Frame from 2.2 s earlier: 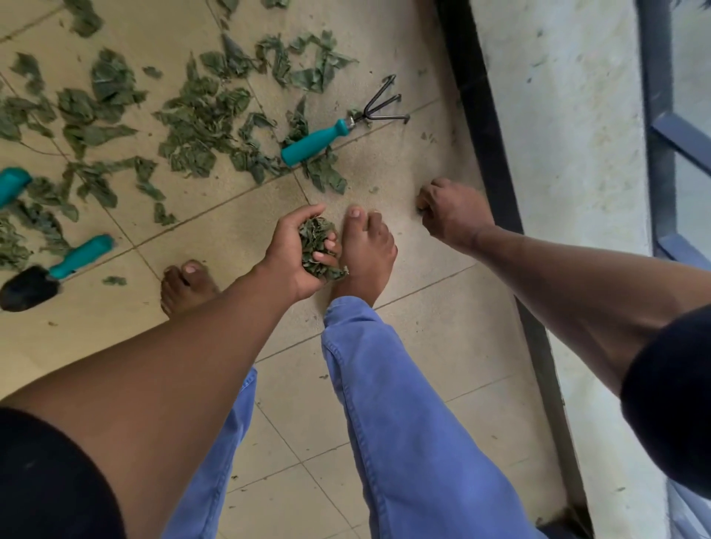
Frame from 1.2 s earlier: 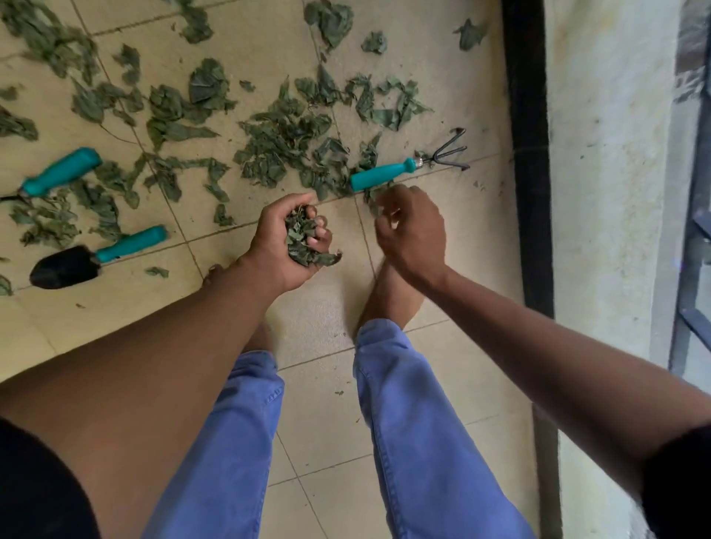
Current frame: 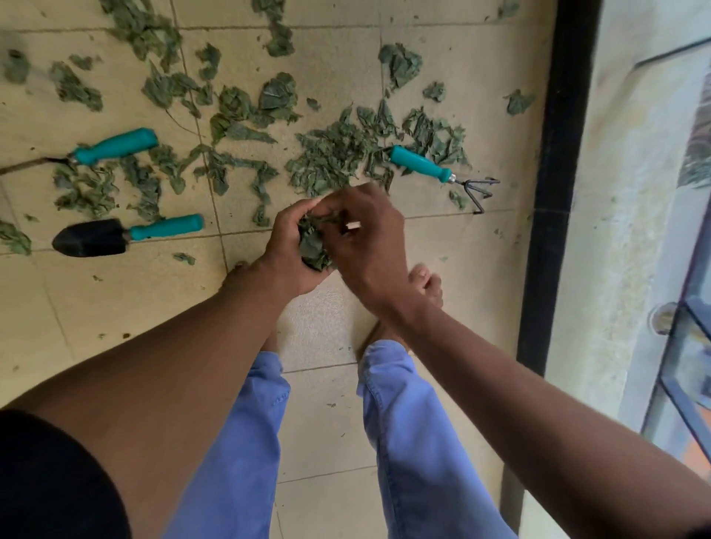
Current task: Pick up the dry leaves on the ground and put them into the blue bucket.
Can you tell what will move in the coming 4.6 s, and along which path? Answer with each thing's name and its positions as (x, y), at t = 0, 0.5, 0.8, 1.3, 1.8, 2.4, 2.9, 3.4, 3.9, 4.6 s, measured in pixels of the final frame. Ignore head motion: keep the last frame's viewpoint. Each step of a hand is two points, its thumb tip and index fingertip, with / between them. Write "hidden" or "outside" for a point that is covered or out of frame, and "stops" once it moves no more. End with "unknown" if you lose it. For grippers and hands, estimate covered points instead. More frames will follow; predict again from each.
bunch of dry green leaves: (313, 243) (275, 239) (274, 227) (248, 246) (188, 301) outside hidden outside outside outside
left hand: (323, 202)/(341, 210) (291, 193)/(304, 208) (276, 186)/(284, 201) (248, 205)/(255, 220) (200, 226)/(216, 242) outside unknown
right hand: (330, 228)/(323, 215) (285, 244)/(278, 217) (349, 193)/(325, 154) (336, 196)/(326, 192) (207, 324)/(167, 307) outside unknown

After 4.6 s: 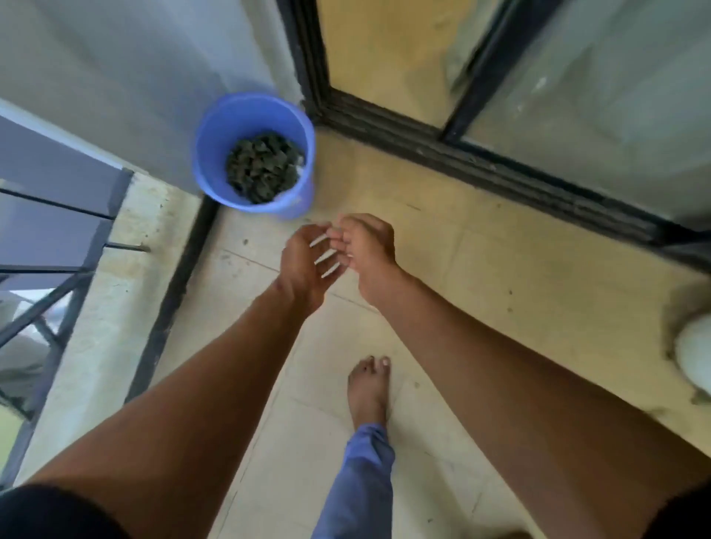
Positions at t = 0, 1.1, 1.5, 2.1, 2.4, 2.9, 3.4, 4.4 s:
left hand: (327, 230)/(336, 228) outside outside outside outside outside/(598, 532) outside outside
right hand: (336, 226)/(333, 227) outside outside outside outside outside outside outside

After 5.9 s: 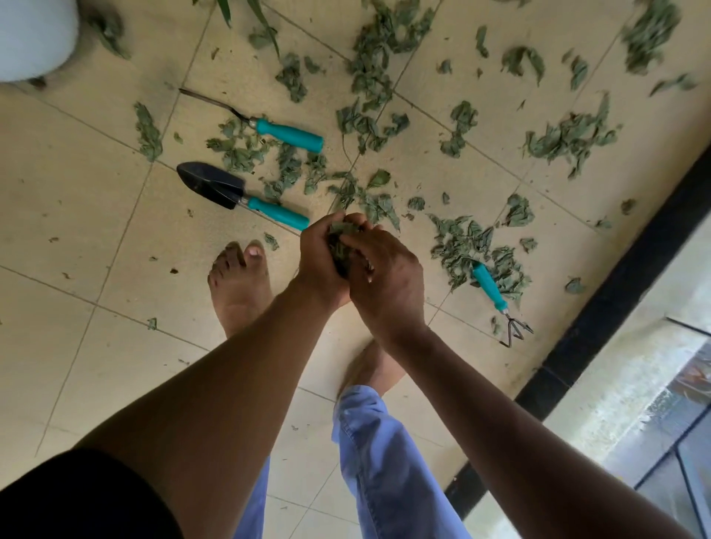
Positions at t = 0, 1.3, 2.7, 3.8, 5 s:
bunch of dry green leaves: (342, 243) (310, 260) (346, 240) (362, 265) (389, 256)
left hand: (346, 217)/(360, 226) (317, 228)/(321, 239) (354, 216)/(362, 228) (375, 243)/(379, 253) (400, 228)/(403, 252)
right hand: (361, 252)/(346, 234) (376, 211)/(363, 199) (356, 248)/(352, 237) (437, 251)/(431, 239) (400, 264)/(412, 226)

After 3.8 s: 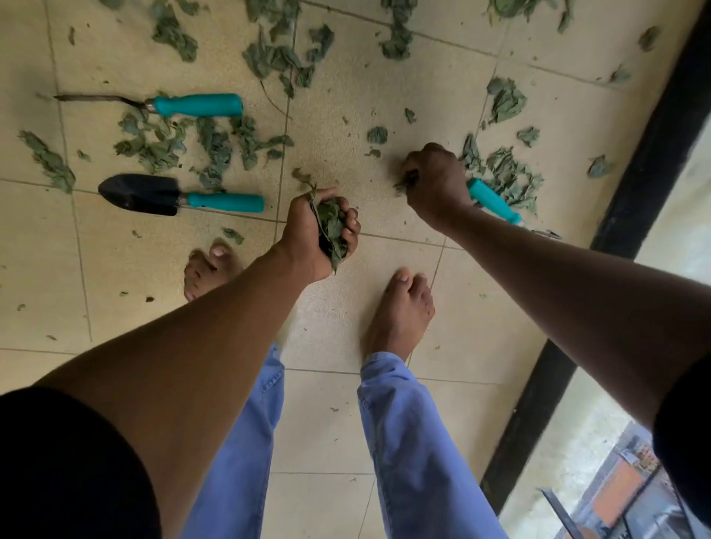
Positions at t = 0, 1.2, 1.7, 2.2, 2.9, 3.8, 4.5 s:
bunch of dry green leaves: (330, 228) (352, 207) (342, 202) (269, 231) (200, 223) (214, 245) (186, 222)
left hand: (338, 198)/(342, 208) (355, 170)/(365, 198) (346, 157)/(357, 179) (268, 188)/(278, 208) (192, 179)/(207, 198) (209, 196)/(230, 205) (181, 199)/(197, 211)
right hand: (417, 181)/(406, 170) (364, 213)/(362, 162) (400, 180)/(385, 152) (381, 165)/(369, 137) (255, 176)/(231, 117) (218, 237)/(201, 221) (205, 261)/(193, 251)

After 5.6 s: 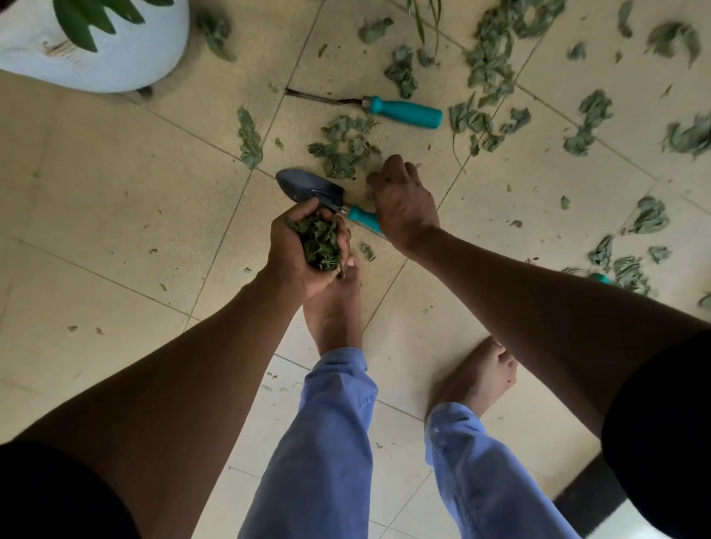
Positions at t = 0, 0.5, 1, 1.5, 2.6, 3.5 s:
bunch of dry green leaves: (318, 240) (343, 247) (329, 259) (320, 286) (299, 259) (292, 238)
left hand: (325, 203)/(328, 217) (341, 215)/(361, 209) (335, 252)/(357, 248) (321, 255)/(332, 271) (300, 224)/(304, 235) (292, 199)/(300, 210)
right hand: (380, 203)/(376, 183) (366, 220)/(355, 220) (351, 309)/(327, 277) (353, 310)/(338, 310) (376, 207)/(372, 216) (364, 172)/(335, 127)

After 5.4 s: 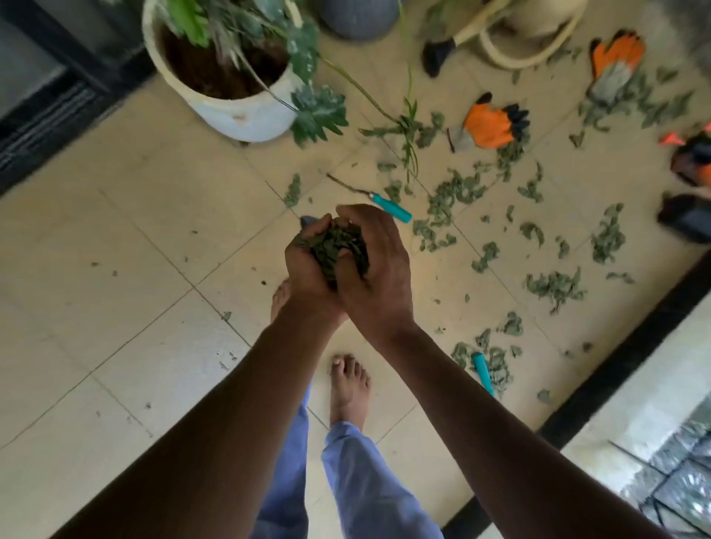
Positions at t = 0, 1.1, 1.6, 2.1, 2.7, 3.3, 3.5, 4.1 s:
bunch of dry green leaves: (337, 250) outside outside outside hidden hidden hidden hidden
left hand: (328, 229)/(352, 226) outside outside outside outside/(6, 430) (263, 326)/(268, 316) (288, 301)/(293, 298) (347, 264)/(352, 263)
right hand: (353, 255)/(348, 213) outside outside outside outside (340, 288)/(341, 293) (366, 283)/(360, 285) (382, 271)/(379, 253)

